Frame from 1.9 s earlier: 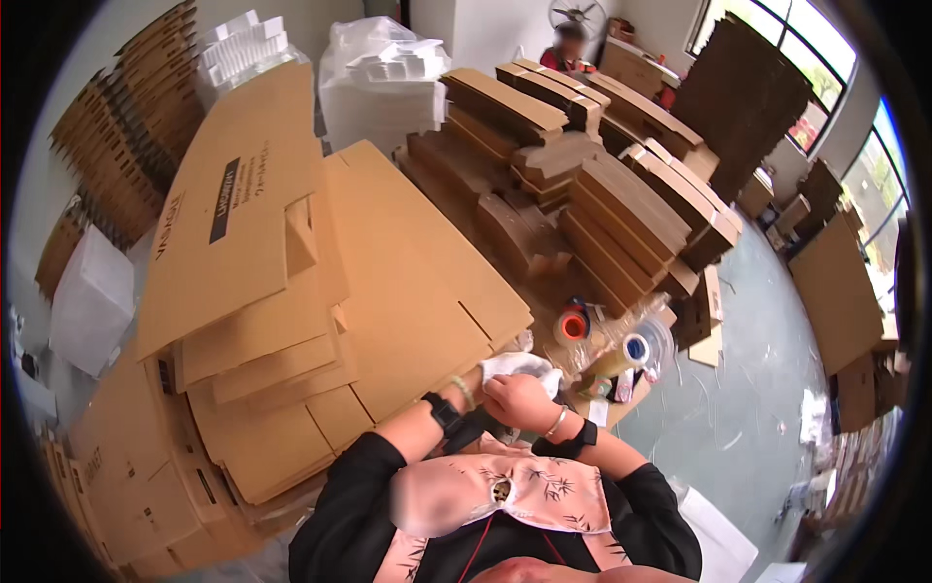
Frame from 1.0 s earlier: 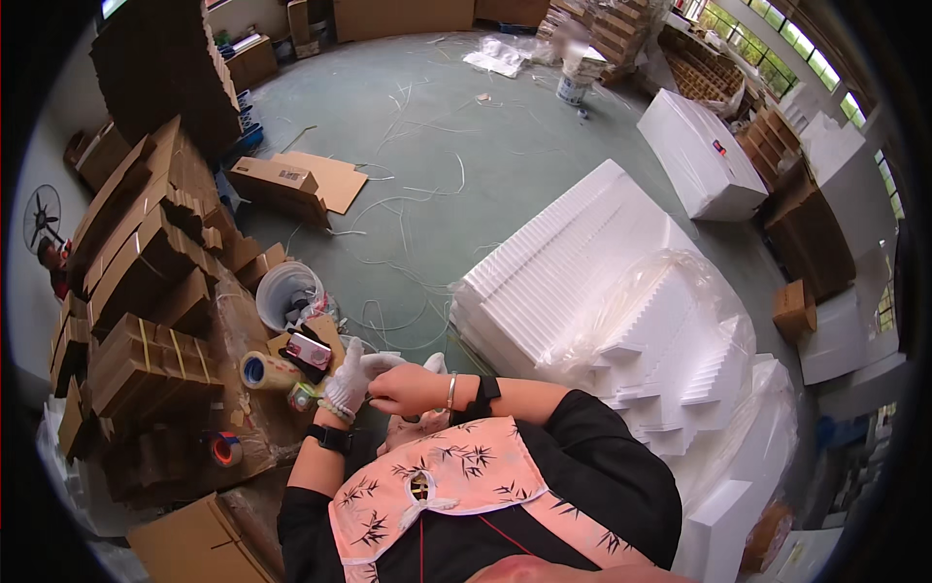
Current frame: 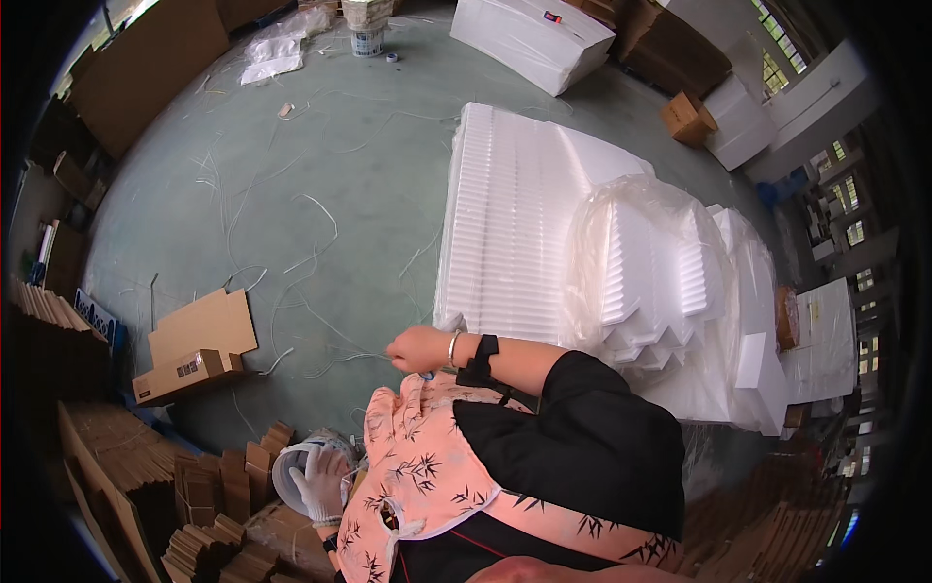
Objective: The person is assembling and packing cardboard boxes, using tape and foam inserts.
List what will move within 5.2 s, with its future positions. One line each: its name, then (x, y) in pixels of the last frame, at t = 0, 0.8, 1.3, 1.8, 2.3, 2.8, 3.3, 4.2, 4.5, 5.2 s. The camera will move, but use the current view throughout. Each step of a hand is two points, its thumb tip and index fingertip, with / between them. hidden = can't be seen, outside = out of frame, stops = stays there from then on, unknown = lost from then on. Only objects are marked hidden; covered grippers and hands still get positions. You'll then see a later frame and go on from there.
brown printed cardboard box: (197, 347) (197, 347) (197, 347) (197, 347) (197, 347) (197, 347) (207, 367) (170, 347) (163, 365) (183, 383)
white glove with blue cuff: (454, 325) (372, 251) (342, 277) (264, 239) (265, 269) (267, 289) (269, 304) (181, 314) (145, 318) (154, 339)
left hand: (291, 469)/(320, 448) (191, 359)/(222, 354) (161, 338)/(186, 338) (179, 430)/(194, 424) (200, 428)/(214, 409) (239, 396)/(247, 412) (242, 404)/(249, 409) (222, 344)/(232, 343) (188, 346)/(198, 348) (215, 390)/(221, 385)
right hand: (397, 363)/(402, 359) (317, 278)/(324, 276) (290, 292)/(298, 291) (235, 279)/(242, 277) (205, 244)/(211, 244) (246, 305)/(251, 302) (259, 312)/(264, 310) (161, 272)/(162, 273) (160, 325)/(155, 341) (174, 372)/(173, 374)

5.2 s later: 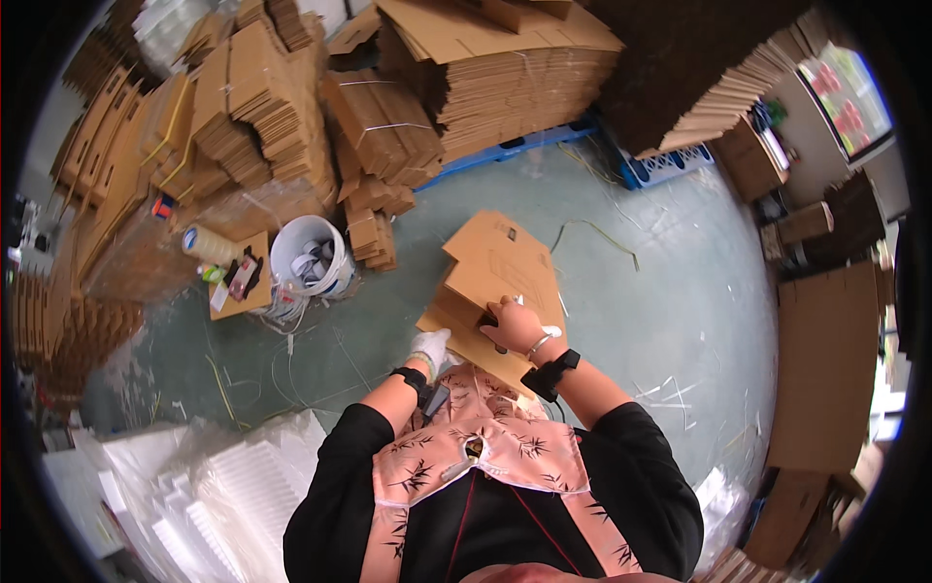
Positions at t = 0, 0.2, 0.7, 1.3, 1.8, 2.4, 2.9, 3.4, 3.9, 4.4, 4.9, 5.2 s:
brown printed cardboard box: (495, 289) (488, 300) (484, 316) (550, 316) (524, 274) (449, 253) (404, 293) stops
white glove with blue cuff: (548, 334) (581, 332) (561, 351) (539, 314) (526, 292) (494, 283) (501, 290) (504, 291) (469, 327) (430, 295) (260, 273) (229, 291)
left hand: (445, 329)/(448, 333) (431, 325)/(435, 325) (464, 342)/(456, 349) (504, 329)/(513, 311) (368, 310)/(370, 305) (344, 323)/(347, 316) (354, 305)/(357, 299) (345, 321)/(351, 315) (328, 335)/(333, 328) (318, 309)/(330, 304) (238, 276)/(271, 249) (204, 282)/(214, 261)
right hand: (490, 329)/(497, 316) (534, 348)/(538, 331) (533, 369)/(541, 379) (555, 338)/(560, 345) (521, 262)/(527, 269) (477, 261)/(487, 263) (481, 264)/(491, 272) (487, 264)/(500, 273) (447, 302)/(460, 305) (408, 271)/(416, 273) (263, 332)/(250, 328) (246, 302)/(221, 270)

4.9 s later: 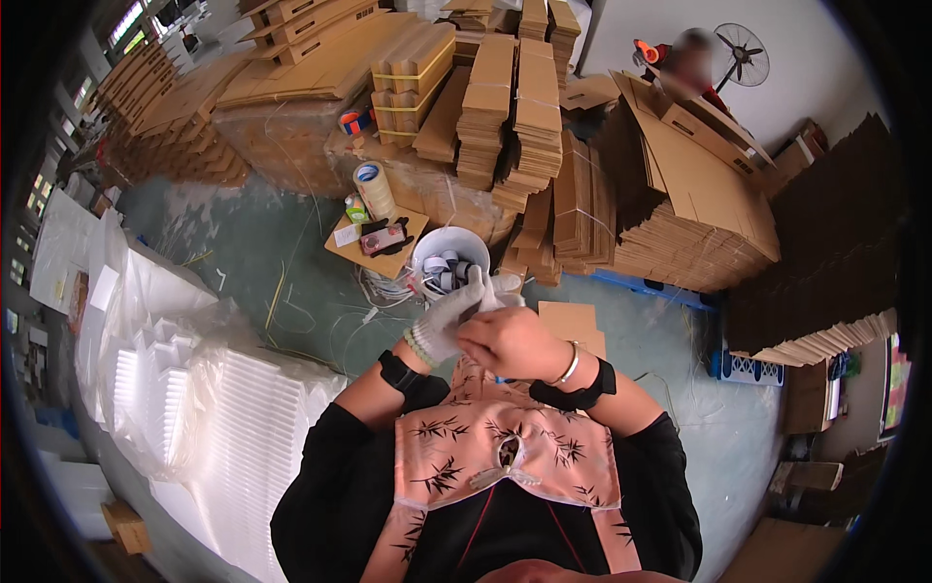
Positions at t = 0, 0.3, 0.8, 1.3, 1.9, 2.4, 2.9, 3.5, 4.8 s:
white glove with blue cuff: (498, 294) (468, 291) (554, 272) (529, 298) (536, 295) (528, 301) (554, 297) (505, 302) (483, 293)
left hand: (471, 279)/(506, 277) (438, 260)/(450, 247) (451, 272)/(461, 252) (501, 297)/(513, 267) (491, 275)/(527, 269) (476, 273)/(499, 258) (461, 277)/(501, 289) (461, 284)/(471, 277) (491, 286)/(497, 280)
right hand: (472, 344)/(463, 332) (491, 317)/(494, 279) (583, 274)/(585, 257) (551, 294)/(558, 282) (562, 305)/(562, 281) (549, 288)/(547, 295) (588, 263)/(562, 271) (532, 309)/(527, 292) (482, 305)/(464, 277)

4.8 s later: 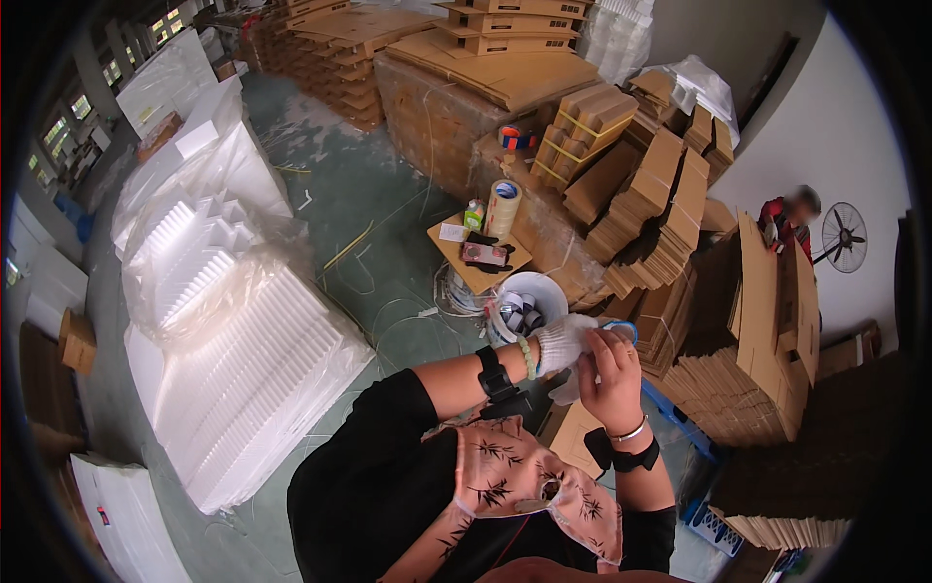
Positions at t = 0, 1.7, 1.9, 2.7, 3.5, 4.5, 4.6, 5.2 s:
left hand: (593, 348)/(599, 345) (629, 388)/(623, 384) (612, 342)/(606, 338) (627, 348)/(629, 338) (463, 361)/(456, 372) (412, 456)/(403, 463) (409, 457)/(400, 463) (358, 412)/(353, 416)
right hand: (590, 359)/(594, 329) (612, 353)/(610, 342) (591, 340)/(591, 323) (594, 340)/(606, 322) (607, 441)/(609, 440) (509, 487)/(508, 492) (513, 488)/(512, 494) (566, 498)/(576, 502)

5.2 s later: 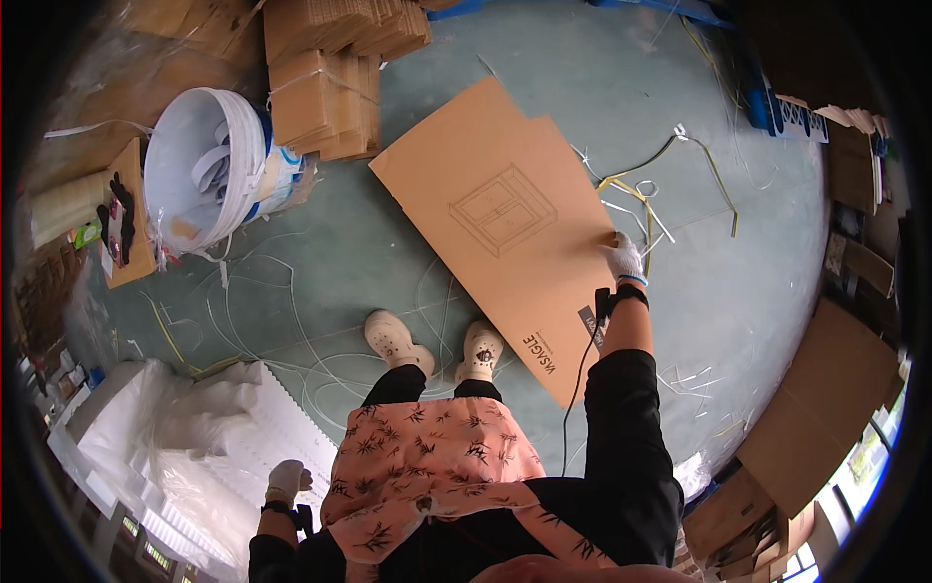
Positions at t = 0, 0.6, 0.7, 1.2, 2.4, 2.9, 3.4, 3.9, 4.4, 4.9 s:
brown printed cardboard box: (502, 226) (483, 302) (444, 409) hidden hidden outside outside outside (151, 576) hidden
left hand: (299, 464)/(304, 467) (303, 461)/(306, 465) (307, 459)/(312, 462) (321, 484)/(334, 484) (331, 532)/(331, 525) outside outside (230, 503)/(242, 501) (201, 477)/(208, 475) (89, 416)/(98, 429)
right hand: (598, 246)/(616, 233) (588, 238)/(597, 230) (586, 254)/(589, 247) (608, 442)/(615, 418) outside outside (126, 428)/(123, 405) (160, 418)/(167, 388) (147, 361)/(158, 334) (91, 275)/(103, 258)

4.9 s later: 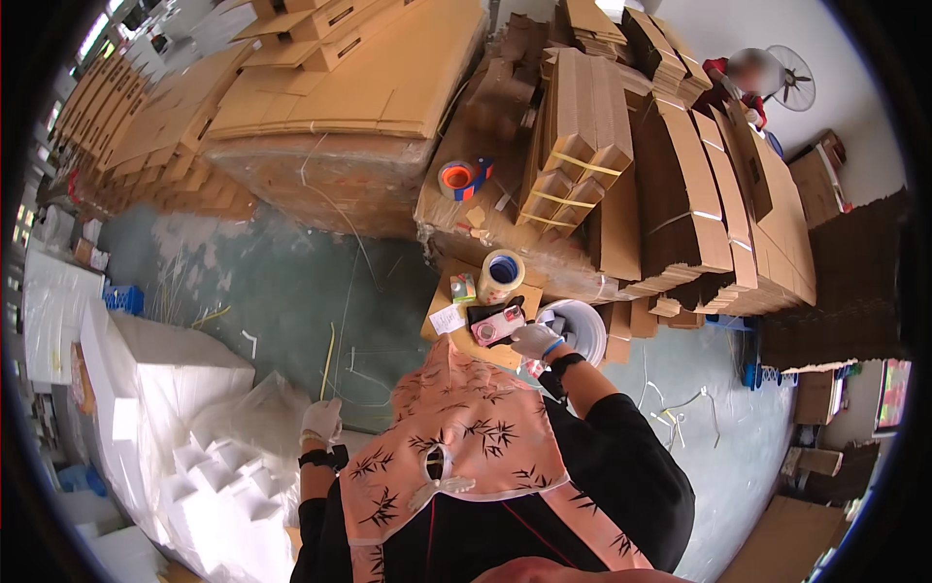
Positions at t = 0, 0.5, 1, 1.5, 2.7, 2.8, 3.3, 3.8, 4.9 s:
orange and blue tape dispenser: (463, 178) (463, 178) (463, 178) (463, 178) (437, 135) (411, 109) (371, 81) (357, 82) (339, 52)
left hand: (336, 406)/(337, 422) (288, 345)/(281, 357) (262, 270)/(265, 275) (259, 196)/(268, 206) (349, 112)/(355, 97) (351, 111)/(355, 104) (341, 117)/(341, 118) (321, 130)/(323, 129) (345, 40)/(375, 43)
right hand: (513, 347)/(517, 343) (486, 350)/(493, 350) (424, 275)/(431, 277) (454, 222)/(457, 243) (437, 142)/(440, 150) (414, 114)/(415, 122) (376, 90)/(377, 99) (363, 90)/(372, 99) (339, 83)/(345, 82)

